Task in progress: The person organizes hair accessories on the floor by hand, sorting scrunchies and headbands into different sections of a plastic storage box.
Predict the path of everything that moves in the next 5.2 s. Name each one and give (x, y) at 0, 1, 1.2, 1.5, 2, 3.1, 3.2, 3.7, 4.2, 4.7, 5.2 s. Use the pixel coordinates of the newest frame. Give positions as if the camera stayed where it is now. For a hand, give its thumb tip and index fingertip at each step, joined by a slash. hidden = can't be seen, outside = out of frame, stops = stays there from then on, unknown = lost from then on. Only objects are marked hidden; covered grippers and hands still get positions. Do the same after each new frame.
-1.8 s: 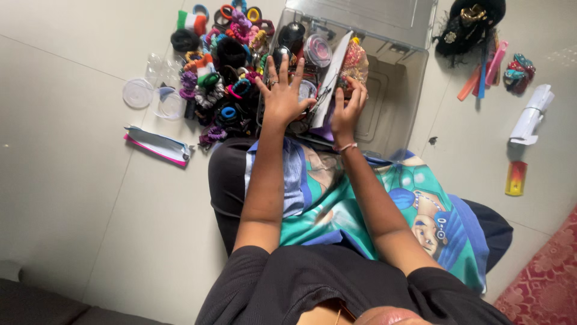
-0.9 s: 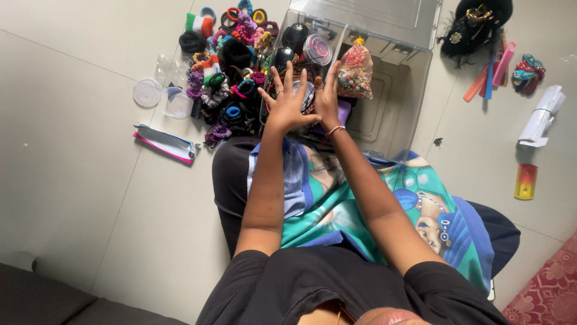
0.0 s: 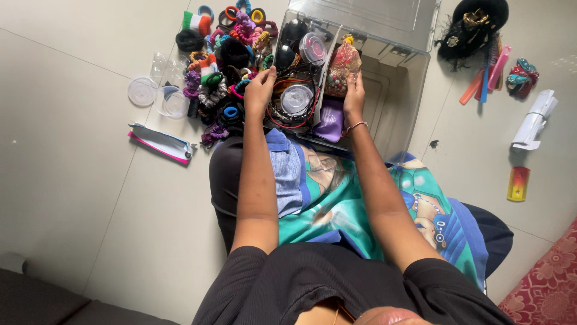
black and gold hair accessory bunch: (472, 27) (472, 27) (472, 27) (472, 27) (472, 27) (472, 27) (472, 27) (483, 4) (516, 14) (427, 67) (412, 69)
pouch of colorful beads: (343, 69) (356, 77) stops
left hand: (274, 66)/(270, 71) (271, 71)/(260, 65) (274, 71)/(261, 68) (277, 70)/(264, 69) (271, 65)/(270, 72) (316, 71)/(298, 53) (326, 72)/(313, 48) (335, 77)/(329, 60) (334, 81)/(329, 65) (336, 86)/(335, 66) (383, 122)/(391, 100)
right hand: (351, 75)/(357, 66) (279, 102)/(280, 78) (284, 103)/(281, 80) (286, 103)/(284, 79) (290, 102)/(296, 76) (461, 65)/(487, 54) (470, 34)/(518, 12) (458, 7)/outside (504, 21)/outside (431, 94)/(449, 67) (426, 82)/(421, 73)

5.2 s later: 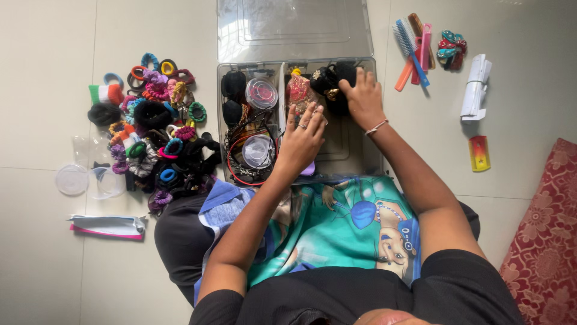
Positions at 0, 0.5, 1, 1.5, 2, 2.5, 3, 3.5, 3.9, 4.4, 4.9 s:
bunch of colorful combs: (416, 52) (416, 52) (416, 52) (416, 52) (409, 43) (406, 61) (404, 86) (404, 75) (347, 124) (338, 137) (341, 137)
left hand: (321, 140)/(320, 118) (318, 146)/(312, 114) (318, 149)/(310, 114) (319, 147)/(312, 114) (325, 153)/(328, 140) (331, 166)/(333, 159) (333, 168)/(332, 163) (335, 169)/(337, 162) (325, 167)/(325, 156) (326, 158)/(328, 148) (326, 161)/(329, 148)
right hand: (353, 90)/(345, 84) (340, 96)/(327, 78) (322, 93)/(310, 77) (325, 91)/(323, 72) (395, 58)/(432, 39) (409, 63)/(420, 57) (393, 88)/(414, 95) (397, 84)/(406, 84) (335, 136)/(335, 127) (336, 147)/(352, 126) (345, 141)/(350, 121)

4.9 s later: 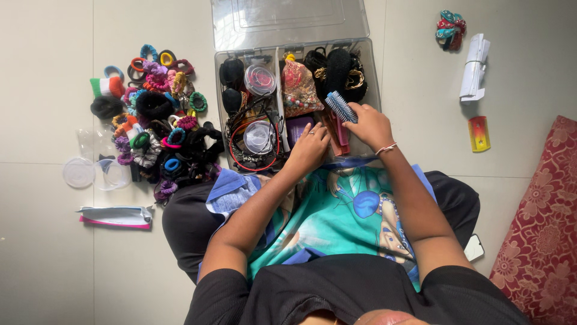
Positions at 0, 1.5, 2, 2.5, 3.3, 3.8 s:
bunch of colorful combs: (340, 122) (329, 122) (329, 124) (324, 118) (341, 123) (324, 115)
left hand: (325, 146)/(328, 133) (329, 148)/(331, 135) (333, 151)/(327, 145) (332, 148)/(330, 141) (330, 150)/(326, 145) (329, 150)/(324, 140)
right hand: (344, 126)/(349, 104) (321, 118)/(330, 105) (331, 114)/(341, 102) (326, 134)/(334, 119) (340, 122)/(344, 114) (321, 120)/(326, 111)

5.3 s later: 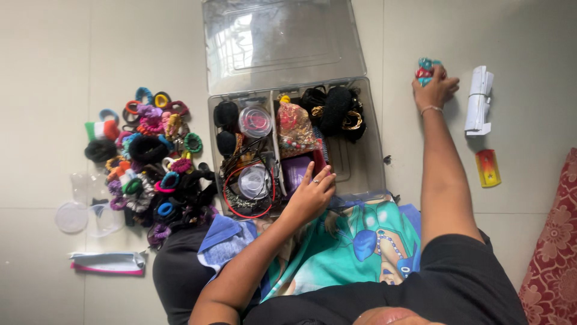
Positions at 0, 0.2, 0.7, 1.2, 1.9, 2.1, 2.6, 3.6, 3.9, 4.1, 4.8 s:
teal and red bow clips: (427, 72) (425, 80) (230, 128) (224, 123) (235, 128) (222, 122) stops
white paper roll: (479, 101) (479, 101) (479, 101) (479, 101) (479, 101) (479, 101) (479, 101) (346, 92) (250, 157) (245, 155) (324, 112)
red and yellow lice comb: (488, 168) (488, 168) (488, 168) (488, 168) (488, 168) (488, 168) (474, 150) (373, 132) (313, 164) (327, 150) (326, 156)
left hand: (327, 196)/(331, 185) (330, 196)/(332, 191) (222, 135)/(222, 128) (233, 138)/(230, 124) (240, 139)/(237, 129) (262, 141)/(261, 134) (280, 153)/(283, 148) (293, 164)/(276, 136) (265, 145)/(255, 132) (261, 143)/(252, 132) (328, 112)/(320, 97)
right hand: (414, 81)/(433, 66) (415, 84)/(444, 76) (227, 140)/(247, 115) (235, 134)/(230, 118) (327, 111)/(328, 108) (438, 107)/(453, 96) (465, 136)/(471, 140) (346, 141)/(363, 123) (311, 152)/(308, 144) (325, 134)/(331, 134) (329, 140)/(336, 136)

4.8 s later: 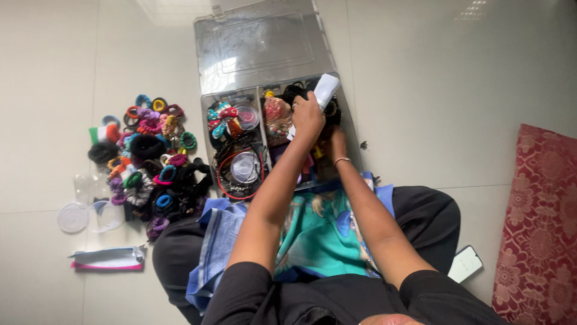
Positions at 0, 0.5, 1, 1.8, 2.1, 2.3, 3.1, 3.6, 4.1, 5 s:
bunch of colorful combs: (308, 164) (308, 164) (314, 164) (308, 151) (308, 151) (305, 145) hidden hidden hidden hidden
white paper roll: (315, 106) (312, 90) (319, 94) (278, 106) (280, 108) (281, 107) (307, 141) (311, 140) stops
left hand: (318, 109)/(310, 97) (316, 100)/(303, 88) (325, 104)/(311, 91) (287, 110)/(273, 105) (288, 109)/(276, 105) (291, 107)/(281, 103) (314, 140)/(290, 127) (304, 142)/(298, 127) (294, 127)/(294, 112) (292, 170)/(289, 155)
right hand: (320, 140)/(326, 135) (323, 118)/(323, 113) (338, 110)/(327, 114) (302, 116)/(299, 118) (309, 144)/(329, 130) (306, 157)/(320, 141) (317, 128)/(314, 124) (310, 131)/(314, 116) (309, 132)/(310, 118) (317, 149)/(323, 148)

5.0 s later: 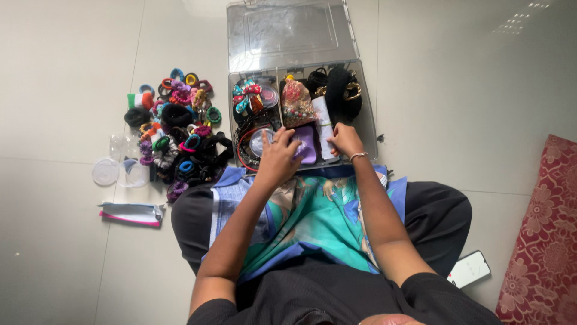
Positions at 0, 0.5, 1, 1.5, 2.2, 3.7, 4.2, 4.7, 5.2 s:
clear plastic storage box: (302, 116) (297, 117) (292, 118) (285, 126) (246, 140) stops
large thick black scrunchie: (177, 116) (177, 116) (177, 116) (177, 116) (177, 116) (174, 145) (102, 184) (160, 149) (105, 170)
soft black fabric scrunchie: hidden hidden hidden hidden hidden hidden (193, 151) (163, 152) (110, 175)
left hand: (301, 156)/(299, 142) (231, 130)/(206, 128) (241, 128)/(230, 134) (233, 137)/(235, 137) (115, 168)/(117, 161) (107, 154)/(115, 151) (74, 185)/(47, 201) (144, 152)/(131, 139) (75, 182)/(68, 177)
right hand: (327, 139)/(334, 138) (328, 137)/(332, 124) (325, 136)/(328, 119) (313, 134)/(322, 122) (172, 142)/(176, 133) (176, 126)/(181, 135) (192, 160)/(187, 150) (157, 145)/(142, 138) (180, 164)/(190, 155)

